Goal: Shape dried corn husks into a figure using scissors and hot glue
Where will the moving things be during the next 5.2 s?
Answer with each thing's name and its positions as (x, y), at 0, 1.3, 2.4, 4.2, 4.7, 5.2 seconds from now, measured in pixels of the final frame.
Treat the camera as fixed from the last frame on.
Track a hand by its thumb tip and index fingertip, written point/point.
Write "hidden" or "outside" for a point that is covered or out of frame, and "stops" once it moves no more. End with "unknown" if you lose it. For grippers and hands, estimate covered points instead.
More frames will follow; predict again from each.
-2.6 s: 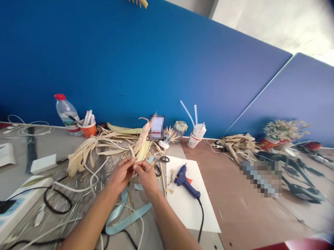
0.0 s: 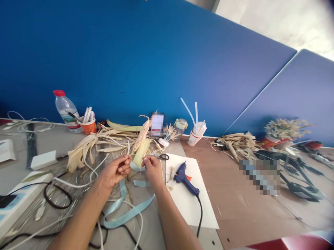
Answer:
long light blue ribbon: (123, 196) (127, 187) (122, 183) (119, 189) stops
small corn husk bud on a stem: (128, 151) (127, 150) (122, 148) (131, 157) (130, 150) (130, 149)
left hand: (129, 158)/(129, 157) (127, 157)/(126, 158) (125, 156)/(122, 155) (134, 159)/(132, 161) (132, 159)/(130, 159) (131, 158)/(129, 158)
right hand: (145, 158)/(143, 163) (148, 155)/(145, 154) (165, 151)/(164, 149) (134, 154)/(134, 157) (173, 165)/(172, 164) (188, 186)/(189, 175)

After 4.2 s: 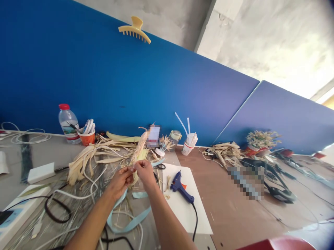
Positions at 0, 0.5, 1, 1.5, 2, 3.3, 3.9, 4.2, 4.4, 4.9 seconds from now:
blue hot glue gun: (180, 186) (180, 186) (179, 185) (183, 176) (154, 171) (148, 163) stops
small corn husk bud on a stem: (131, 167) (132, 161) (131, 159) (130, 159) (130, 160) (137, 171) (140, 171) stops
left hand: (135, 169)/(133, 171) (134, 169)/(131, 169) (132, 168)/(130, 168) (131, 169)/(131, 168) (132, 168)/(130, 169) (140, 171)/(139, 174) (142, 174)/(141, 174) stops
right hand: (135, 164)/(135, 167) (170, 174)/(169, 173) (184, 194)/(185, 183) (184, 184)/(184, 175) (149, 181)/(147, 176) (140, 169)/(141, 167) (141, 169)/(142, 167) (141, 168)/(142, 167) (141, 168)/(143, 167) (141, 168)/(143, 164)

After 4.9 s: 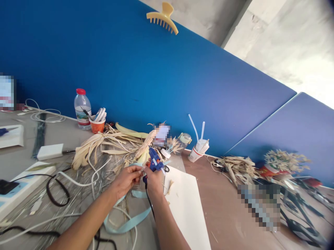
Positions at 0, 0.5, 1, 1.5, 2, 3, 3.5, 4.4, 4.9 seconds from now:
blue hot glue gun: (155, 161) (157, 162) (152, 164) (153, 165) (151, 165) (157, 166) (154, 177) stops
small corn husk bud on a stem: (144, 167) (145, 163) (143, 165) (143, 165) (143, 165) (140, 160) stops
left hand: (145, 173)/(145, 171) (144, 171)/(143, 170) (143, 171)/(144, 168) (142, 171)/(142, 168) (142, 170)/(142, 167) (141, 168)/(140, 166) stops
right hand: (145, 166)/(147, 162) (151, 164)/(149, 159) (146, 168)/(142, 165) (146, 167)/(144, 164) (145, 169)/(142, 165) (152, 168)/(149, 166) (150, 183)/(148, 184) stops

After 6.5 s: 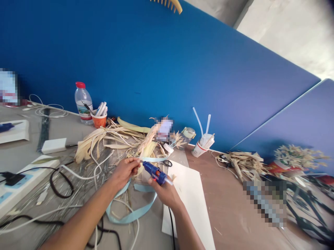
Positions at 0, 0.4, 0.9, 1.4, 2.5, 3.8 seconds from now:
blue hot glue gun: (155, 174) (157, 172) (161, 169) (160, 169) (169, 167) (166, 167)
long light blue ribbon: (123, 190) (123, 190) (123, 193) (122, 198) (121, 200) (121, 202)
small corn husk bud on a stem: (142, 153) (142, 154) (145, 160) (149, 166) (152, 171) (154, 167)
left hand: (142, 161)/(141, 163) (142, 161)/(140, 163) (146, 163)/(144, 167) (151, 168)/(149, 171) (151, 172)/(151, 174) (152, 172)/(151, 171)
right hand: (150, 179)/(150, 180) (152, 177)/(152, 180) (157, 172)/(152, 172) (156, 172)/(152, 169) (165, 168)/(160, 164) (162, 169)/(157, 166)

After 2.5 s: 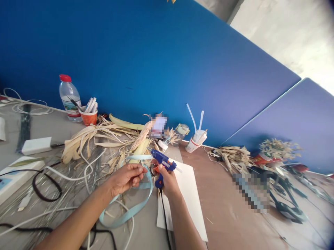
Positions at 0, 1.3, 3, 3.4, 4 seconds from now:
blue hot glue gun: (163, 164) (160, 164) hidden hidden (154, 168)
small corn husk bud on a stem: (147, 169) (148, 164) (138, 153) stops
left hand: (145, 170)/(146, 171) (146, 169)/(145, 168) (138, 161)/(137, 158) stops

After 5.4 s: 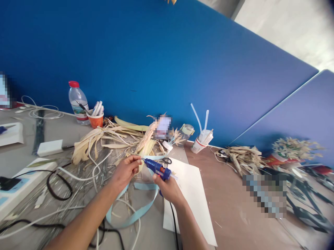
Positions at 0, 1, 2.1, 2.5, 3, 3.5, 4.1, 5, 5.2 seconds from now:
blue hot glue gun: (158, 170) (181, 172) (182, 184) stops
small corn husk bud on a stem: (142, 153) (141, 150) (139, 149) (134, 147) (134, 147) (133, 146) (140, 151) (141, 158) (141, 158)
left hand: (144, 161)/(142, 159) (139, 161)/(138, 158) (137, 159)/(137, 156) (133, 157)/(133, 153) (133, 157)/(133, 154) (133, 157)/(132, 153) (139, 160)/(138, 158) (141, 163)/(139, 163) (142, 163)/(140, 163)
right hand: (154, 174)/(152, 176) (182, 179)/(179, 172) (187, 184)/(186, 175) (151, 167)/(146, 171) (146, 166)/(142, 162) (145, 169)/(141, 167) (141, 157)/(140, 156) (142, 160)/(143, 159) (142, 160)/(143, 160)

